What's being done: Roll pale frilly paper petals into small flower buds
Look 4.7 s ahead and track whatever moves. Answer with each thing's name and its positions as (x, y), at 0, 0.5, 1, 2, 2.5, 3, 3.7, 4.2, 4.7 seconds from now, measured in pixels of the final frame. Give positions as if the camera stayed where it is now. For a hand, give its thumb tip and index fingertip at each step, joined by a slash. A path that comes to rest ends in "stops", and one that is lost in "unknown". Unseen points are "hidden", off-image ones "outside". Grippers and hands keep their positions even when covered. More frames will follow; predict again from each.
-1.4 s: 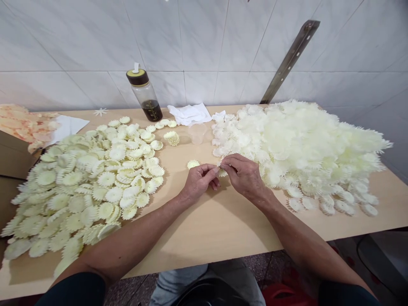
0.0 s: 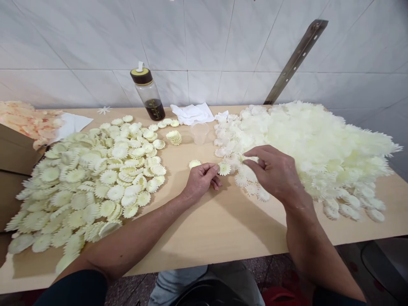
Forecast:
right hand: (245, 161)/(243, 158) (222, 168)/(220, 168) (226, 163)/(224, 168) (245, 156)/(244, 155) (227, 166)/(222, 164) (224, 166)/(221, 168) (243, 149)/(243, 156) (244, 156)/(242, 157) (224, 169)/(221, 167)

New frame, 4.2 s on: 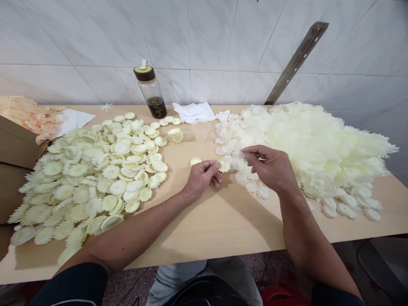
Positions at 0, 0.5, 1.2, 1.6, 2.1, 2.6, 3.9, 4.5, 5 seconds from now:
small stack of pale yellow frilly petals: (224, 166) (222, 167) (221, 167) (227, 166) (224, 166) (223, 167) (225, 166) (221, 169) (219, 173)
thin white frilly petal: hidden hidden hidden hidden hidden hidden (247, 150) (230, 158) (226, 163)
right hand: (245, 154)/(242, 155) (224, 167)/(222, 164) (225, 163)/(223, 166) (235, 155)/(234, 159) (244, 151)/(243, 153) (225, 165)/(222, 163) (249, 145)/(246, 150) (231, 157)/(232, 161) (228, 161)/(228, 164)

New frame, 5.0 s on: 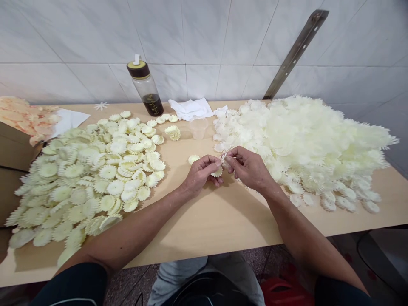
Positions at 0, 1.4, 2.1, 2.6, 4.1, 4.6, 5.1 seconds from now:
thin white frilly petal: (224, 160) (224, 159) (221, 152) (221, 150) (221, 153) (232, 145) (228, 148)
left hand: (223, 164)/(221, 165) (224, 165)/(219, 166) (219, 157)/(218, 156) (219, 153)/(219, 156) (220, 152)/(217, 159) (229, 164)/(230, 158) (221, 153)/(222, 155)
right hand: (226, 158)/(226, 160) (222, 163)/(226, 165) (221, 151)/(222, 155) (225, 149)/(228, 160) (225, 150)/(220, 150) (230, 143)/(230, 145) (230, 145)/(229, 153)

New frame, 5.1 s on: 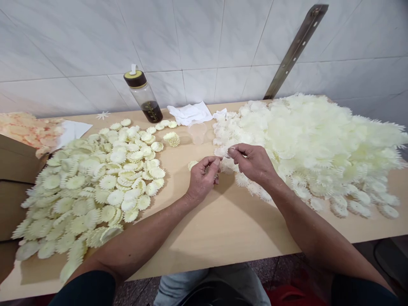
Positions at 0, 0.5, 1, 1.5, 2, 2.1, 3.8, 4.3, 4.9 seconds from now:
small stack of pale yellow frilly petals: (215, 171) (215, 172) (215, 173) hidden hidden hidden (217, 169) (217, 166) (221, 163)
thin white frilly petal: (228, 154) (221, 160) (220, 159) (224, 161) (229, 181) stops
left hand: (221, 160)/(222, 161) (221, 158)/(219, 167) (222, 160)/(219, 168) (220, 157)/(218, 165) (232, 174)/(233, 168) (229, 170)/(231, 169) (215, 157)/(219, 162) (213, 158)/(216, 158) (212, 156)/(218, 161)
right hand: (229, 150)/(229, 158) (224, 157)/(221, 164) (223, 156)/(218, 156) (230, 146)/(228, 148) (227, 151)/(229, 144) (226, 152)/(228, 146) (240, 147)/(238, 148) (216, 164)/(218, 165) (222, 158)/(230, 169)

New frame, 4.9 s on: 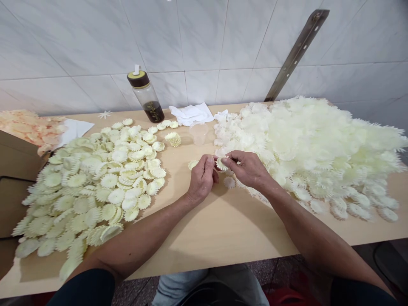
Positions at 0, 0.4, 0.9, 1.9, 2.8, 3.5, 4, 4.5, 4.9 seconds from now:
left hand: (213, 156)/(218, 161) (216, 155)/(218, 162) (221, 157)/(220, 165) (220, 156)/(218, 167) (219, 155)/(219, 165) (220, 156)/(221, 165) stops
right hand: (223, 159)/(231, 169) (224, 156)/(228, 166) (223, 157)/(227, 156) (228, 151)/(229, 156) (223, 159)/(220, 158) (223, 158)/(220, 160) (221, 159)/(219, 159) (225, 156)/(221, 160) (230, 150)/(229, 156)

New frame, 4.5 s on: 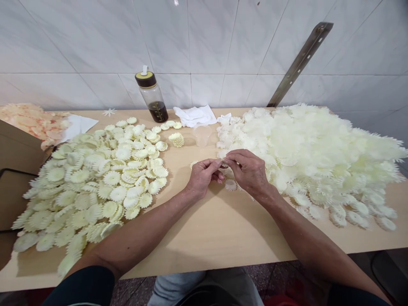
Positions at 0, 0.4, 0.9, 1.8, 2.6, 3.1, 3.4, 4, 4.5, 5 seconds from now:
thin white frilly petal: hidden hidden hidden hidden (228, 158) (246, 144) (249, 146) (268, 139) hidden hidden
right hand: (228, 158)/(224, 162) (233, 153)/(232, 159) (246, 143)/(245, 150) (227, 161)/(226, 160) (232, 155)/(230, 161) (251, 139)/(250, 149) (246, 143)/(244, 148) (266, 140)/(266, 139) (229, 161)/(226, 159) (225, 161)/(225, 163)

